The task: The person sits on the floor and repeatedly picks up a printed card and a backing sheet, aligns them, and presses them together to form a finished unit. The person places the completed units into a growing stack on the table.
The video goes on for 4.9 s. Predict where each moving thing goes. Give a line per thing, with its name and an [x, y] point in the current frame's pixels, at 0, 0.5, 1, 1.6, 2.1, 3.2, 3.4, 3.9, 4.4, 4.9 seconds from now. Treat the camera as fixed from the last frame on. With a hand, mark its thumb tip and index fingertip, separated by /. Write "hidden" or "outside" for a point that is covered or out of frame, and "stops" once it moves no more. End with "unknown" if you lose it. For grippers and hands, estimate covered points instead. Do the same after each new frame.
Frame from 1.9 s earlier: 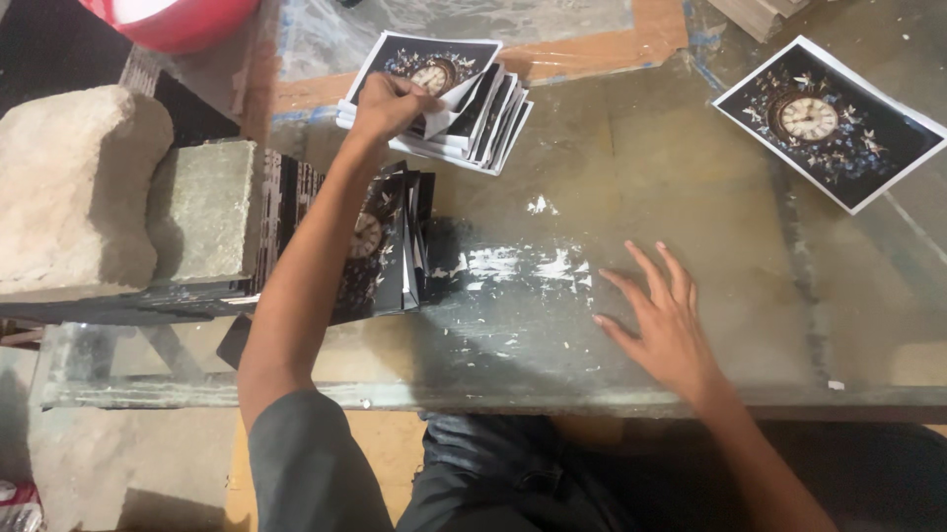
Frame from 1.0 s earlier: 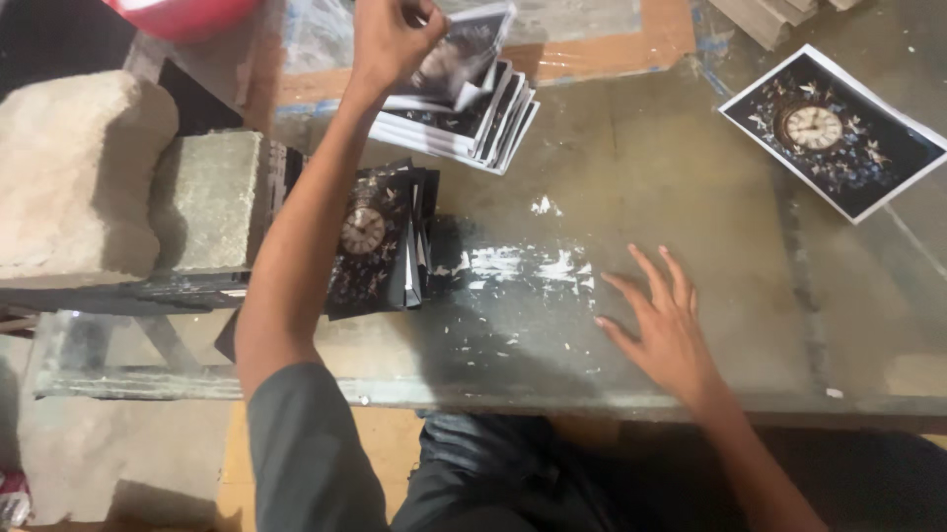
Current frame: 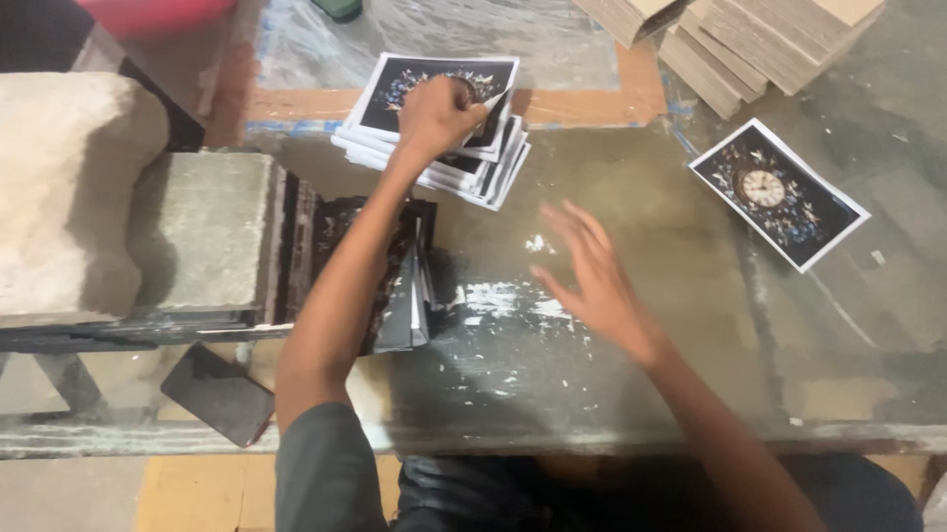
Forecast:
clock-print card with cardboard backing: [440, 103] [491, 93] [601, 389] [616, 324] [612, 325] [622, 372] [617, 363] [637, 339] [618, 343] [638, 360]
left hand: [482, 110]/[467, 113] [447, 83]/[457, 90] [611, 330]/[626, 255] [582, 303]/[613, 270] [546, 311]/[570, 285] [617, 340]/[681, 287] [586, 322]/[619, 307] [579, 326]/[609, 293] [559, 320]/[563, 299] [615, 330]/[602, 337]
right hand: [535, 271]/[546, 216] [536, 178]/[624, 92] [638, 407]/[632, 370] [647, 311]/[644, 282] [617, 340]/[673, 285] [636, 375]/[644, 348] [664, 358]/[673, 338] [669, 331]/[667, 312] [626, 369]/[695, 314] [692, 345]/[711, 314]

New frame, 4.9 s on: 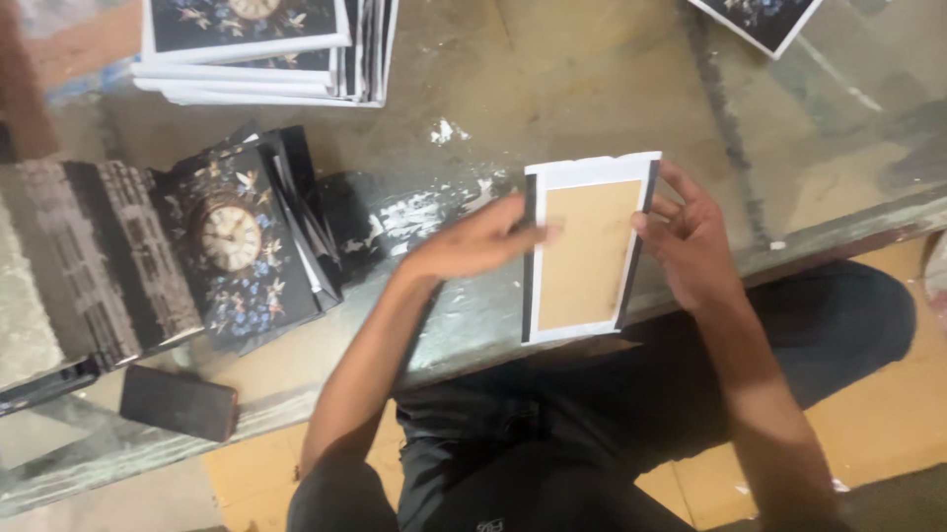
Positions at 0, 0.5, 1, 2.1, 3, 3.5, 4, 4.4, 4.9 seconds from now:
clock-print card with cardboard backing: [586, 251] [577, 255] [561, 261] [562, 280] [555, 270] [611, 263] [613, 270] [613, 270] [595, 274]
left hand: [547, 231]/[541, 236] [525, 172]/[547, 188] [527, 185]/[533, 175] [600, 170]/[628, 114] [594, 176]/[554, 178] [585, 195]/[591, 218] [565, 180]/[596, 206] [572, 195]/[580, 233] [576, 205]/[583, 216]
right hand: [642, 217]/[665, 164] [635, 174]/[623, 180] [614, 200]/[610, 180] [567, 267]/[583, 221] [568, 299]/[668, 192] [667, 222]/[652, 211] [669, 206]/[652, 210] [666, 207]/[654, 207] [648, 217]/[640, 216]

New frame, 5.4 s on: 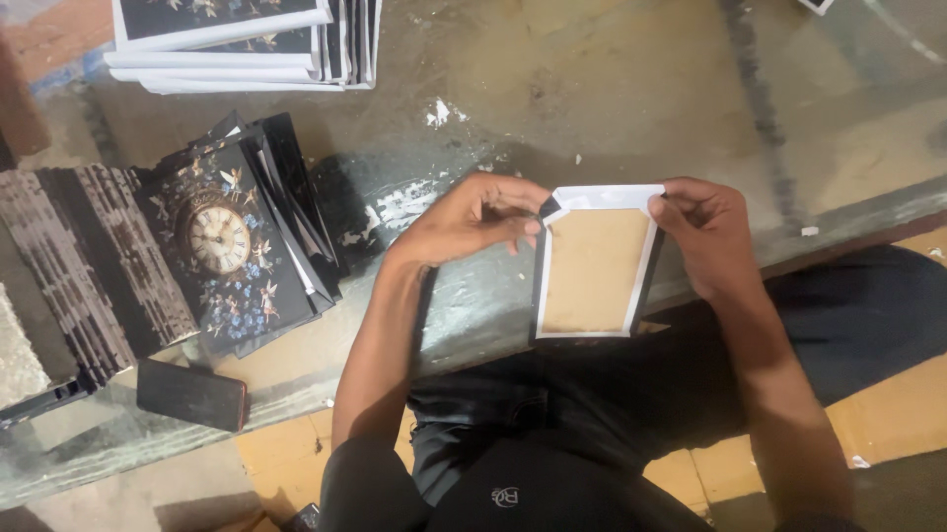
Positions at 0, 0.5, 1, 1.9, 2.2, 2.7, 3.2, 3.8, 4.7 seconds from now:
clock-print card with cardboard backing: [593, 265] [593, 265] [582, 265] [583, 248] [575, 256] [572, 258] [130, 259] [206, 291] [206, 291]
clock-print card with cardboard backing: [219, 18] [219, 18] [219, 18] [219, 18] [219, 18] [219, 18] [219, 18] [219, 18] [137, 41]
left hand: [541, 234]/[563, 212] [532, 208]/[542, 197] [553, 242]/[565, 200] [624, 128]/[683, 74] [702, 132]/[756, 88] [610, 199]/[599, 171] [161, 369]/[18, 403] [253, 167]/[181, 114] [252, 17]/[248, 3]
right hand: [649, 204]/[640, 195] [624, 213]/[625, 182] [600, 226]/[609, 197] [588, 254]/[621, 201] [584, 252]/[713, 173] [568, 316]/[637, 203] [586, 272]/[649, 202] [590, 245]/[608, 176] [635, 219]/[637, 184]

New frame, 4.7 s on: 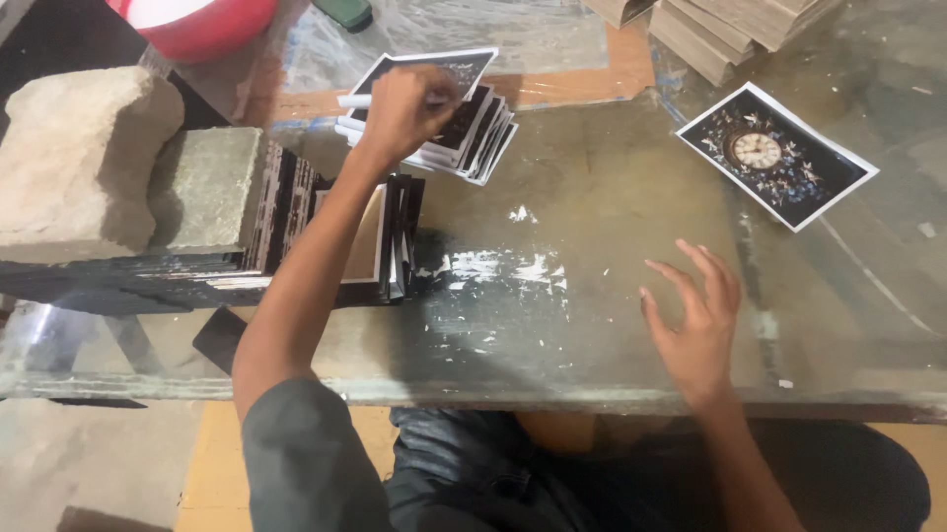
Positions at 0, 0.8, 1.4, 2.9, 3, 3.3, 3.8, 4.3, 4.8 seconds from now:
clock-print card with cardboard backing: [426, 78] [428, 68] [419, 72] [371, 79] [375, 115] [517, 257] [607, 333] [620, 292] [617, 291]
clock-print card with white border: hidden hidden hidden [488, 105] [489, 99] [469, 98] stops
left hand: [455, 103]/[457, 96] [465, 135]/[463, 116] [463, 123]/[454, 118] [271, 71]/[293, 56] [278, 131]/[291, 106] [403, 223]/[424, 210] [563, 311]/[618, 269] [579, 269]/[609, 236] [549, 266]/[569, 247]
right hand: [645, 295]/[653, 265] [575, 270]/[573, 246] [483, 138]/[486, 137] [502, 155]/[497, 122] [526, 145]/[523, 94] [619, 263]/[590, 255] [659, 327]/[652, 313] [655, 275]/[651, 258] [641, 304]/[715, 262]

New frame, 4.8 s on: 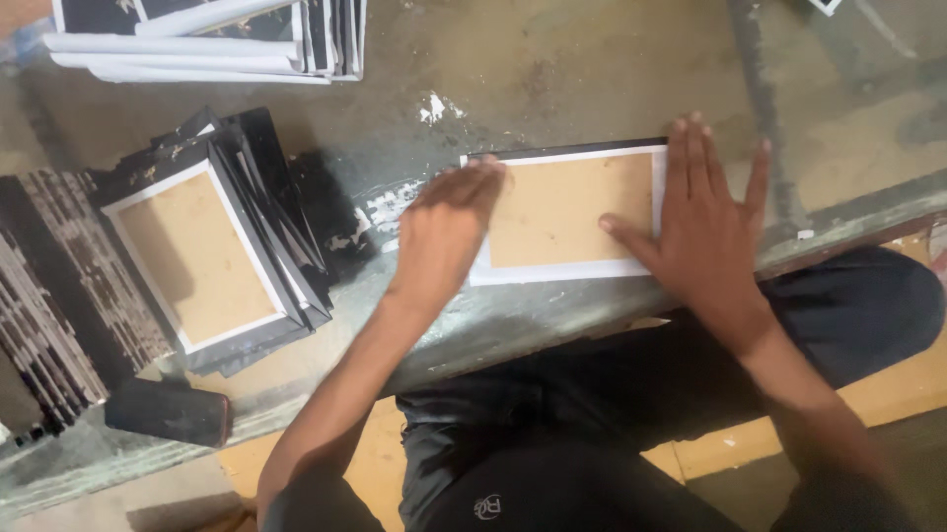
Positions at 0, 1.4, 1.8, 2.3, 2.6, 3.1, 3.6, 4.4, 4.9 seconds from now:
clock-print card with cardboard backing: [565, 211] [621, 191] [659, 158] [628, 191] [613, 206] [609, 200] [617, 198] [638, 175] [610, 198]
left hand: [473, 199]/[490, 164] [598, 134]/[565, 124] [604, 162]/[572, 184] [574, 128]/[573, 163] [554, 112]/[555, 171] [547, 104]/[562, 146] [547, 147]/[574, 146] [554, 164]/[576, 146] [542, 143]/[547, 195]
right hand: [599, 216]/[683, 123] [593, 239]/[742, 123] [659, 222]/[742, 159] [653, 233]/[647, 207] [643, 243]/[638, 221] [640, 238]/[635, 219] [659, 226]/[655, 217] [665, 215]/[661, 208] [642, 239]/[639, 230]

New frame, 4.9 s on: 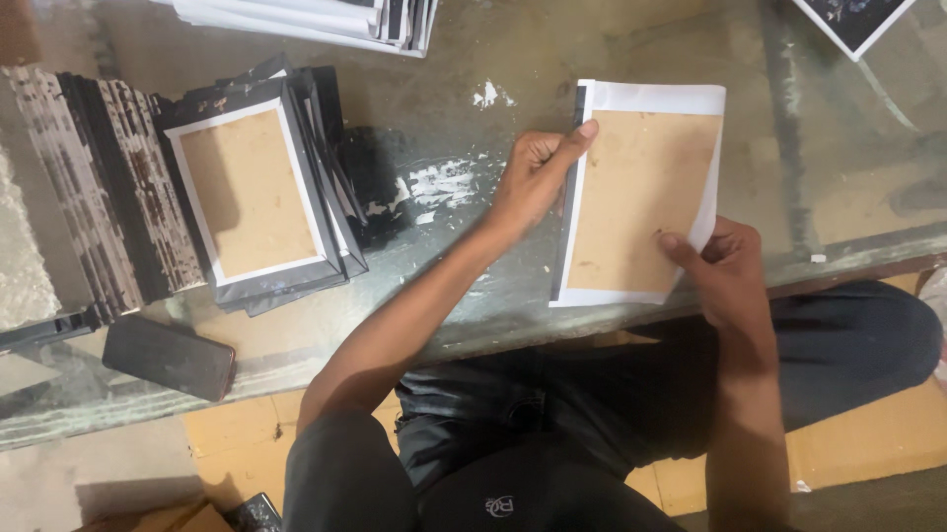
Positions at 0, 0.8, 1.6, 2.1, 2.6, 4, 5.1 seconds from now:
clock-print card with cardboard backing: [639, 195] [624, 228] [619, 201] [636, 207] [616, 222] [601, 234] [603, 250]
left hand: [584, 134]/[579, 186] [568, 215]/[618, 176] [542, 181]/[553, 164] [611, 204]/[619, 159] [623, 167]/[582, 166] [581, 131]/[597, 149] [581, 211]/[609, 183]
right hand: [664, 239]/[661, 231] [670, 207]/[672, 181] [643, 210]/[721, 141] [609, 252]/[692, 164] [598, 277]/[688, 155] [664, 175]/[657, 169] [610, 236]/[634, 158]

